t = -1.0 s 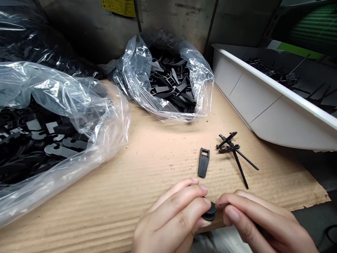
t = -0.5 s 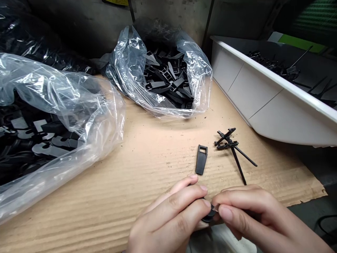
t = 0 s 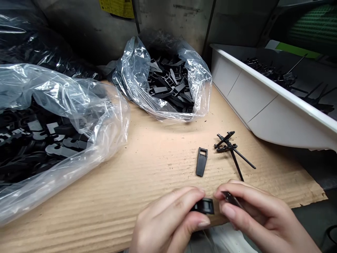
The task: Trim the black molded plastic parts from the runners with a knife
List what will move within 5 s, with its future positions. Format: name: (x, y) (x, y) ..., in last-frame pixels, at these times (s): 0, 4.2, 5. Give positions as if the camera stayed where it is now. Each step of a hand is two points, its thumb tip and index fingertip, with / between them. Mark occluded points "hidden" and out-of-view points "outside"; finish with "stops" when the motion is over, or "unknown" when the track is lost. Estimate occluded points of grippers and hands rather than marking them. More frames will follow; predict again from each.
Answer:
utility knife: (232, 200) (240, 202) (274, 208)
black tapered lever with square hole: (202, 162) (195, 204) (196, 198)
left hand: (199, 215)/(205, 199) (200, 211)/(198, 195) (191, 204)/(202, 194)
right hand: (220, 207)/(211, 197) (207, 200)/(210, 222) unknown

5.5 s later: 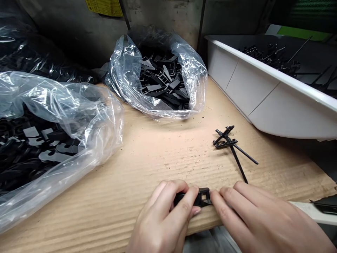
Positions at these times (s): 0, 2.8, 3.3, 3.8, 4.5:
utility knife: (308, 212) (221, 189) (211, 188) (201, 187) (204, 216)
black tapered lever with square hole: (195, 197) (191, 205) (191, 203) (192, 209) (180, 229)
left hand: (188, 203)/(200, 193) (192, 208)/(200, 225) (187, 203)/(198, 215) (187, 206)/(196, 221) (178, 214)/outside
right hand: (232, 210)/(212, 200) (225, 199)/(212, 189) unknown

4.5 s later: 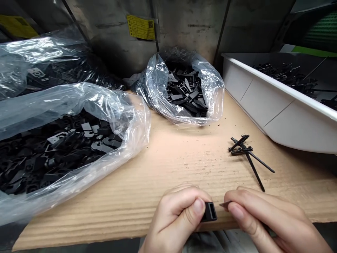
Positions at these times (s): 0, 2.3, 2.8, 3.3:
utility knife: (226, 205) (223, 200) (237, 215) (255, 235)
black tapered lever with square hole: (208, 212) (209, 201) (213, 204) (213, 199)
left hand: (207, 198)/(210, 235) (204, 206)/(218, 205) (207, 212)/(218, 200) (206, 208)/(220, 199)
right hand: (237, 205)/(240, 235) (232, 209)/(223, 216) unknown

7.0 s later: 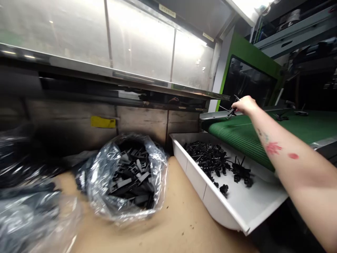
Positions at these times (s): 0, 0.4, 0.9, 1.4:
utility knife: (246, 183) outside outside outside
black plastic runner with long stem: (232, 112) outside outside outside
right hand: (233, 106)/(234, 107) outside outside outside

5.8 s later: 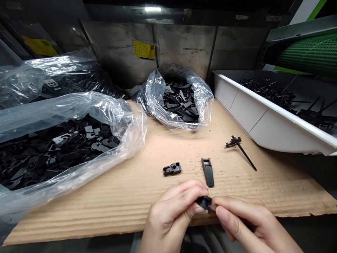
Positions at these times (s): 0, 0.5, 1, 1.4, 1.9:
utility knife: (213, 207) (216, 205) (218, 204) (221, 191) (224, 206)
black rounded plastic clip: (204, 202) (203, 197) (204, 200) (207, 208) (212, 210)
left hand: (200, 202)/(217, 195) (202, 200)/(214, 195) (206, 202)/(219, 199) (208, 209)/(213, 222) (197, 213)/(214, 206)

